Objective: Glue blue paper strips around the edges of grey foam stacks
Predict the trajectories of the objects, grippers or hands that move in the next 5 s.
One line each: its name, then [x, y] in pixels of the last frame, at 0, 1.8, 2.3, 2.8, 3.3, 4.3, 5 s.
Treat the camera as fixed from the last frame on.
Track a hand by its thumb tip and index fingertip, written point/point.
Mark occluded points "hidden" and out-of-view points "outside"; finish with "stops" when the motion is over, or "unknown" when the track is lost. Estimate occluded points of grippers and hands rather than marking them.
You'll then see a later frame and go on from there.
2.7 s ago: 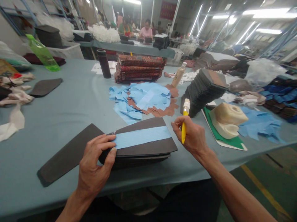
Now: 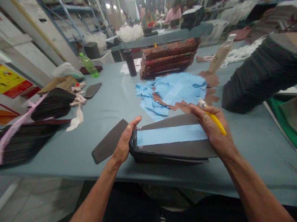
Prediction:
yellow-handled glue brush: [213, 117] [225, 142] [224, 143] [245, 129] [171, 122] [143, 134] [157, 128]
grey foam panel with a brown back: [110, 142] [115, 140] [115, 141] [121, 140] [122, 140] [122, 142] [117, 141]
left hand: [127, 124]/[140, 119] [112, 136]/[104, 134] [108, 135]/[107, 134] [111, 137]/[110, 136] [112, 138]/[112, 138] [113, 138]/[114, 138] [112, 137]/[113, 136]
right hand: [202, 115]/[202, 112] [223, 133]/[216, 136] [223, 133]/[215, 136] [237, 125]/[238, 132] [156, 125]/[157, 122] [136, 142]/[134, 137] [146, 153]/[146, 130]

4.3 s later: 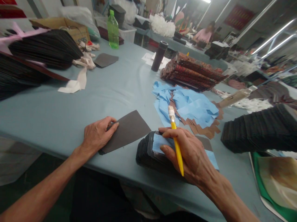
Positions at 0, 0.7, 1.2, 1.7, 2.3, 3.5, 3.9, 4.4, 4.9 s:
yellow-handled glue brush: [176, 140] [187, 139] [185, 138] stops
grey foam panel with a brown back: [125, 132] [128, 131] [136, 132] [136, 132] [136, 132] [125, 133] [125, 134] [127, 133] [124, 120]
left hand: [116, 124]/[115, 123] [123, 124]/[120, 121] [163, 125]/[157, 122] [172, 131]/[165, 131] [167, 131]/[167, 131] [129, 127]/[120, 119] [129, 134]/[121, 123] [130, 129]/[123, 115] [125, 114]/[120, 112]
right hand: [163, 145]/[164, 139] [163, 158]/[174, 135] [164, 152]/[174, 132] [163, 150]/[173, 133] [164, 150]/[173, 133] [166, 147]/[172, 134] [167, 147]/[173, 136] [166, 147]/[172, 135] [166, 146]/[174, 133]

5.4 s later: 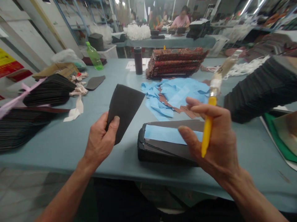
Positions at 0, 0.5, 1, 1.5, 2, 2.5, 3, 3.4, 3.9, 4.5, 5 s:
yellow-handled glue brush: [210, 114] [252, 126] [246, 139] [269, 151] [248, 145] [237, 141] [236, 137] [234, 138] [260, 134] [263, 135] [256, 136]
grey foam panel with a brown back: [123, 111] [177, 119] [175, 133] [179, 134] [178, 134] [175, 134] [179, 129] [181, 113] [184, 99] [201, 145] [199, 127]
left hand: [118, 117]/[119, 123] [159, 127]/[169, 117] [172, 143]/[178, 134] [181, 140]/[167, 114] [176, 154]/[171, 115] [164, 156]/[175, 117] [163, 142]/[178, 114] [161, 123]/[169, 105] [179, 106]/[172, 106] [183, 133]/[190, 146] [182, 121]/[170, 119]
right hand: [178, 125]/[188, 112] [242, 120]/[231, 115] [241, 130]/[228, 129] [244, 154]/[248, 140] [213, 161]/[231, 140] [223, 154]/[222, 135] [225, 150]/[220, 129] [217, 147]/[218, 130] [236, 135]/[240, 127] [227, 125]/[246, 129] [223, 128]/[239, 134]

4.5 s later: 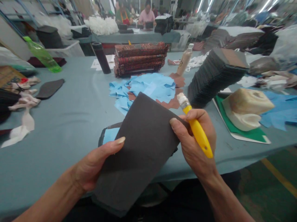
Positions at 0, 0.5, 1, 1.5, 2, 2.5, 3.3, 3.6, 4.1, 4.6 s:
yellow-handled glue brush: [195, 125] [191, 127] [183, 131] [193, 130] [193, 133] [192, 133] [188, 135] [185, 136] stops
grey foam panel with a brown back: [140, 149] [135, 131] [138, 134] [145, 136] [145, 136] [146, 136] [146, 136] [144, 136] [141, 136] [140, 137]
left hand: [126, 140]/[144, 147] [128, 125]/[126, 123] [135, 123]/[128, 120] [138, 161]/[138, 119] [137, 159]/[139, 122] [137, 159]/[140, 121] [139, 161]/[139, 120] [141, 163]/[138, 120] [136, 160]/[132, 122] [134, 160]/[130, 123]
right hand: [171, 121]/[185, 121] [168, 124]/[180, 127] [166, 130]/[173, 132] [175, 129]/[181, 129] [193, 134]/[188, 128] [194, 136]/[189, 130] [185, 139]/[182, 132] [175, 137]/[179, 134] [169, 134]/[175, 132] [167, 134]/[173, 132]

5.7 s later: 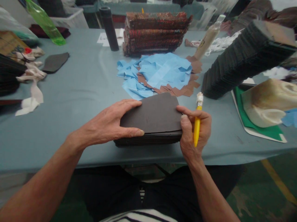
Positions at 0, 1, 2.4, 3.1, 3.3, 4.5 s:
left hand: [146, 134]/[142, 104] [147, 131]/[141, 104] [146, 127]/[141, 104] [145, 125]/[141, 105] stops

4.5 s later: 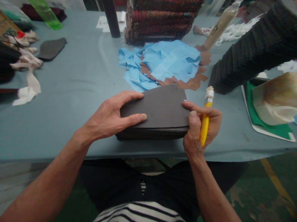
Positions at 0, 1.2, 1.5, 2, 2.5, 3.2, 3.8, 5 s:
yellow-handled glue brush: [206, 117] [205, 116] [207, 116] [214, 116] [223, 102] [192, 111] [147, 88] [130, 96]
grey foam panel with a brown back: [155, 109] [153, 111] [155, 110] [158, 113] [157, 114] [148, 112] stops
left hand: [149, 116]/[144, 97] [151, 123]/[143, 98] [154, 132]/[147, 93] [153, 127]/[151, 95] [153, 137]/[152, 97] [173, 137]/[168, 113] [164, 129]/[166, 117] [167, 129]/[173, 111]
right hand: [192, 113]/[200, 114] [191, 111]/[197, 114] [191, 111]/[197, 113] [201, 114]/[201, 114] [189, 102]/[198, 99] [174, 109]/[173, 105] [129, 69]/[142, 96] [107, 89]/[128, 111]

